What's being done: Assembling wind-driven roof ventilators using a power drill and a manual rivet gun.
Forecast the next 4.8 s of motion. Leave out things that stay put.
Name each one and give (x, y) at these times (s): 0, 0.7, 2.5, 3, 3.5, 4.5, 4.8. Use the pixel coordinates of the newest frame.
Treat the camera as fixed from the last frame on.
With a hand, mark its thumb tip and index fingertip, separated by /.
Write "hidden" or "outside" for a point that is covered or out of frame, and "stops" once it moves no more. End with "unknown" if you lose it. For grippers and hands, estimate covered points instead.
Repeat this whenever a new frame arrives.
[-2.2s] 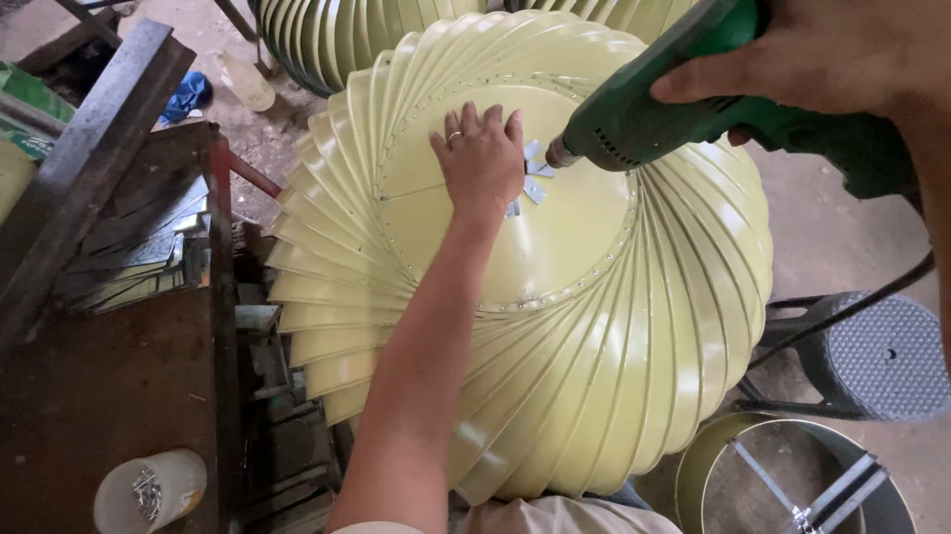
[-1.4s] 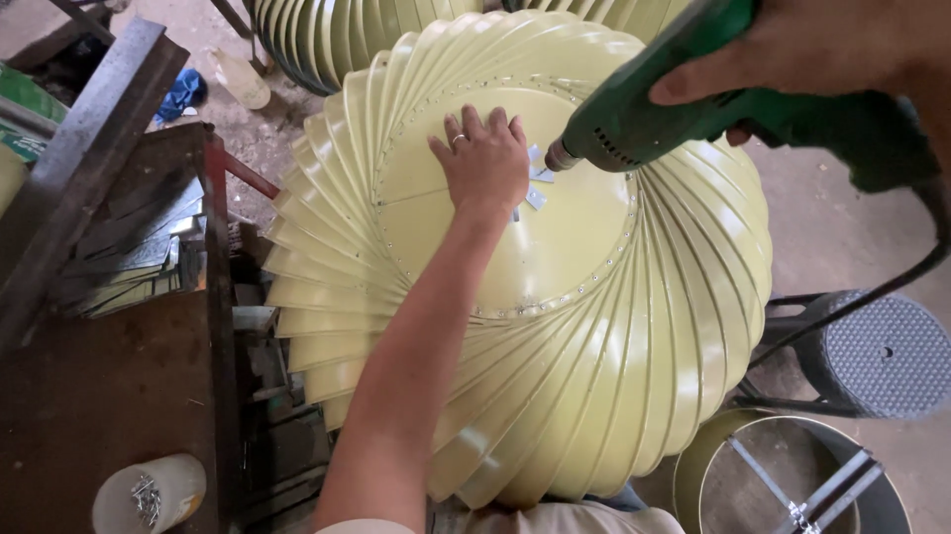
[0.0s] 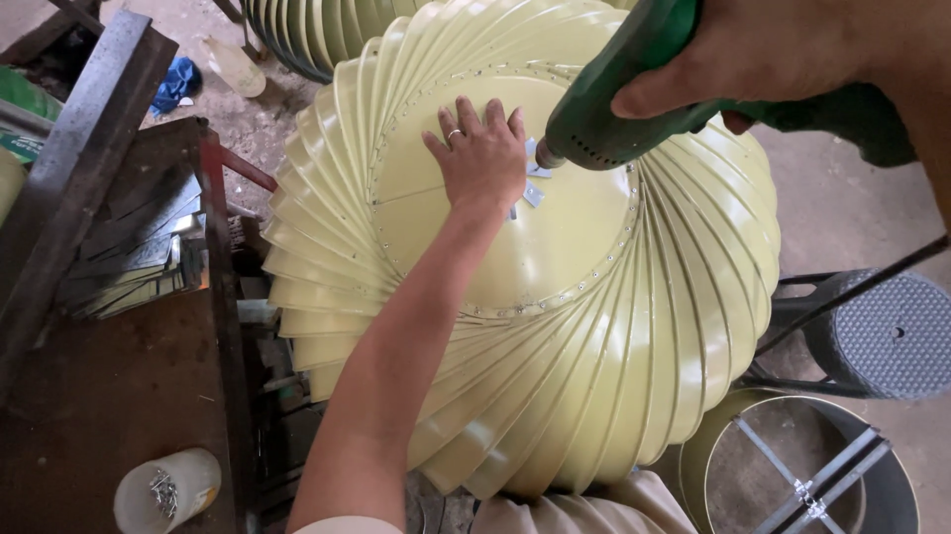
green corded power drill: (661, 77) (653, 77) hidden hidden hidden (789, 323) (688, 487)
yellow-green turbine ventilator: (520, 246) (520, 246) (520, 246) (520, 246) (525, 261) (509, 273) (500, 284)
left hand: (516, 117)/(491, 106) (512, 116)/(488, 106) (469, 107)/(469, 97) (341, 308)/(316, 297) (373, 442)/(341, 425) (319, 462)/(330, 447) (238, 350)/(251, 358)
right hand: (618, 109)/(585, 65) (618, 107)/(612, 53) unknown

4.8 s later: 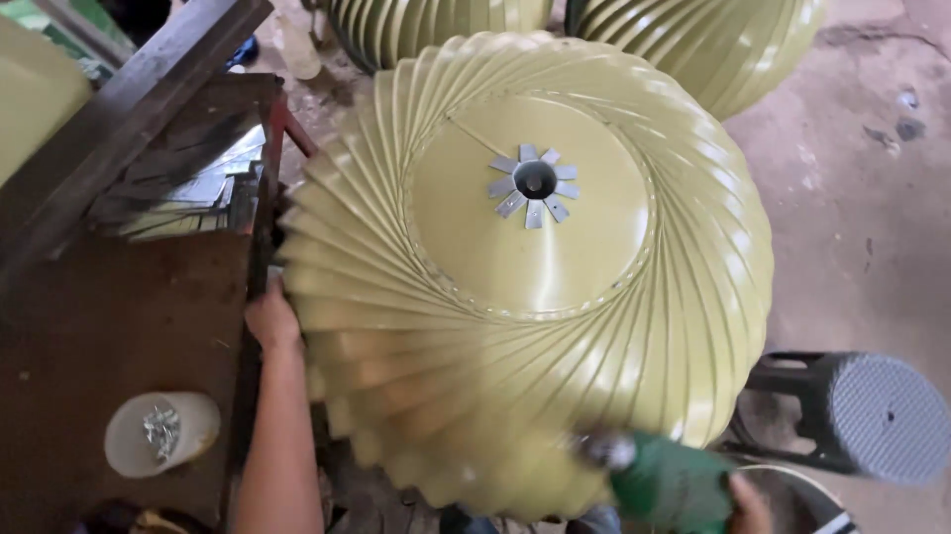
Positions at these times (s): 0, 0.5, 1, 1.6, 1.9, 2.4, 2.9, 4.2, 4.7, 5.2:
green corded power drill: (676, 484) (758, 446) (818, 446) (808, 444) (803, 448) (804, 462) (801, 456) (802, 449) stops
left hand: (276, 273)/(283, 287) (524, 176)/(515, 159) (530, 180)/(514, 165) (515, 184)/(493, 156) (515, 185)/(492, 156) (518, 191)/(491, 155) (516, 191)/(491, 157) (517, 174)/(489, 152) (531, 168)/(492, 157) (518, 166)/(496, 153)
right hand: (762, 461)/(737, 434) (823, 464)/(786, 430) (882, 470)/(833, 448) (875, 468)/(830, 449) (869, 471)/(826, 446) (877, 487)/(831, 457) (870, 474)/(820, 446) (870, 476)/(832, 446) (868, 478)/(833, 438) (857, 475)/(815, 449)

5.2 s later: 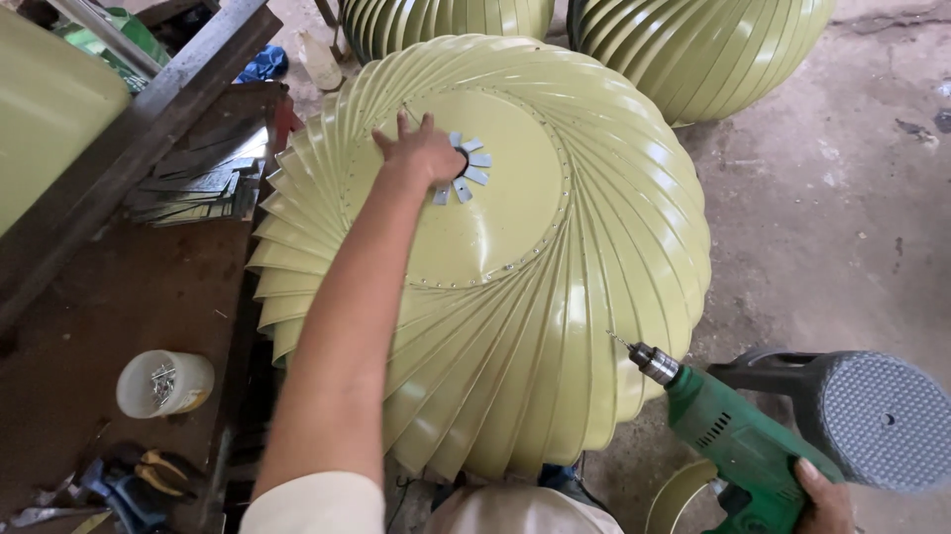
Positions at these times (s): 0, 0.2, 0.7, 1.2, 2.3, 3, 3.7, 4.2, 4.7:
green corded power drill: (746, 439) (767, 413) (611, 166) (662, 118) (601, 122) (575, 131) (577, 106) (576, 111) (575, 115)
left hand: (453, 147)/(442, 138) (428, 127)/(419, 134) (406, 268)/(386, 247) (438, 149)/(421, 136) (490, 110)/(471, 107) (495, 112)/(474, 103) (496, 115)/(478, 103) (500, 113)/(482, 98) (502, 114)/(484, 98)
right hand: (801, 465)/(769, 441) (817, 428)/(796, 397) (607, 207)/(641, 164) (672, 119)/(705, 84) (594, 134)/(633, 97) (571, 172)/(595, 105) (571, 139)/(607, 103) unknown

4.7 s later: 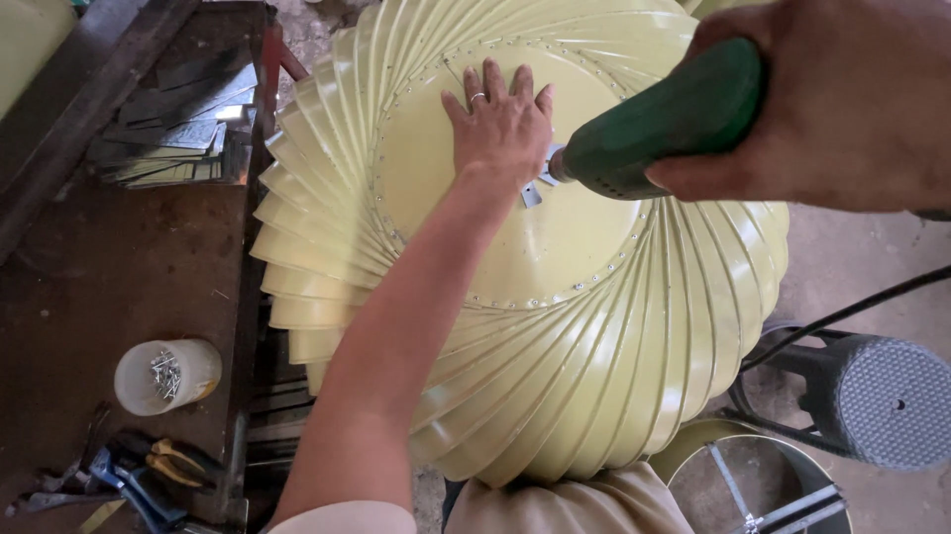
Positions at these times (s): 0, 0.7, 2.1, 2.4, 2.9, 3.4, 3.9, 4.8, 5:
green corded power drill: (672, 126) (684, 138) (670, 147) (668, 147) (634, 159) (759, 122) (747, 82) (733, 78) (730, 77)
left hand: (545, 91)/(518, 64) (542, 94)/(515, 70) (538, 94)/(512, 70) (535, 94)/(509, 71) (538, 95)/(512, 68) (530, 98)/(507, 69) (509, 90)/(478, 77) stops
right hand: (797, 186)/(844, 116) (680, 196)/(727, 118) (668, 209)/(713, 120) (663, 206)/(709, 124) (650, 216)/(678, 132) (738, 172)/(738, 102) (712, 72)/(700, 28) (695, 72)/(681, 9) (693, 77)/(680, 16)

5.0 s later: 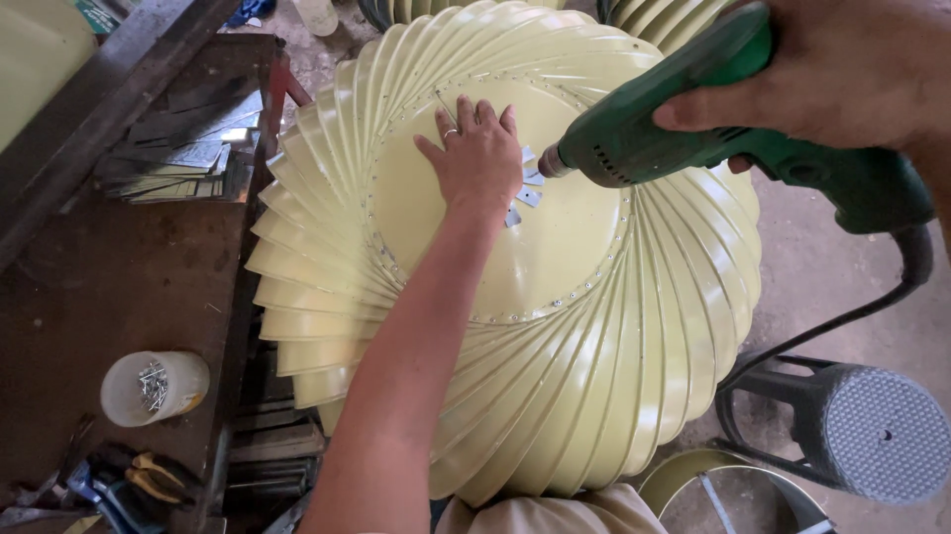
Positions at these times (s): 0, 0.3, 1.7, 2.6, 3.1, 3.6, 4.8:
green corded power drill: (701, 116) (711, 115) (658, 96) (655, 99) (672, 98) (673, 107) hidden
right hand: (667, 115)/(655, 61) (679, 120)/(674, 67) (621, 127)/(634, 77) (622, 133)/(648, 87) (633, 126)/(657, 87) (646, 135)/(678, 86) unknown

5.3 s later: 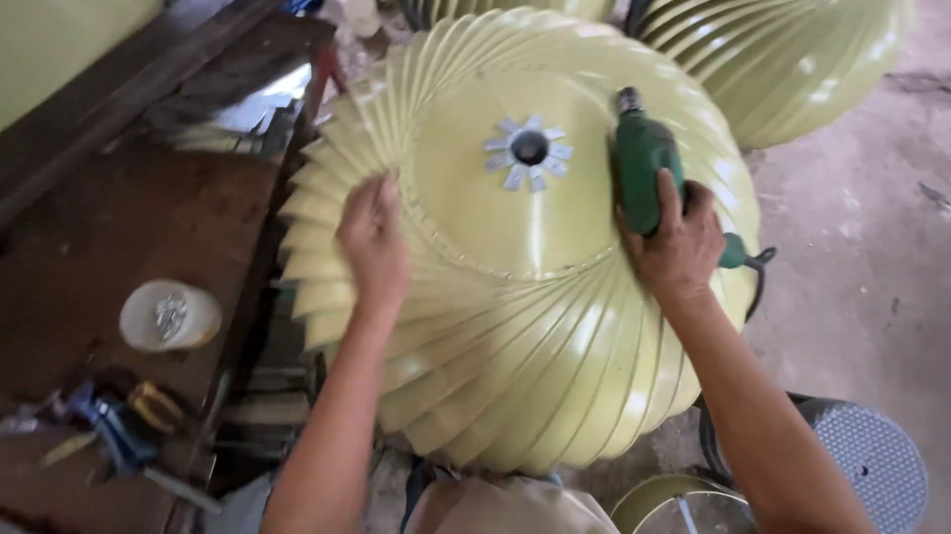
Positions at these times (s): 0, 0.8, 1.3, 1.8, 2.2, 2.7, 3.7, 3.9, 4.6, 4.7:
green corded power drill: (651, 175) hidden hidden hidden hidden (672, 233) stops
blue manual rivet gun: (119, 430) (119, 430) (109, 423) (266, 398) (410, 440) (501, 501) (573, 532) outside outside outside
small silver rivet: hidden hidden hidden hidden hidden hidden (537, 426) (553, 439) (539, 438) (539, 442)
left hand: (388, 192)/(392, 179) (208, 483)/(205, 495) (149, 418)/(101, 460) (257, 440)/(250, 423) (217, 296)/(221, 297) (227, 295)/(234, 296) (523, 413)/(535, 408) (542, 426)/(550, 420) (537, 426)/(528, 424) (537, 430)/(528, 426)
right hand: (622, 217)/(665, 173) (503, 220)/(504, 179) (497, 323)/(485, 278) (255, 417)/(266, 385) (399, 457)/(408, 407) outside/(513, 506) (609, 518)/(557, 502) (622, 525)/(569, 509) (611, 521)/(563, 512) (611, 522)/(563, 513)

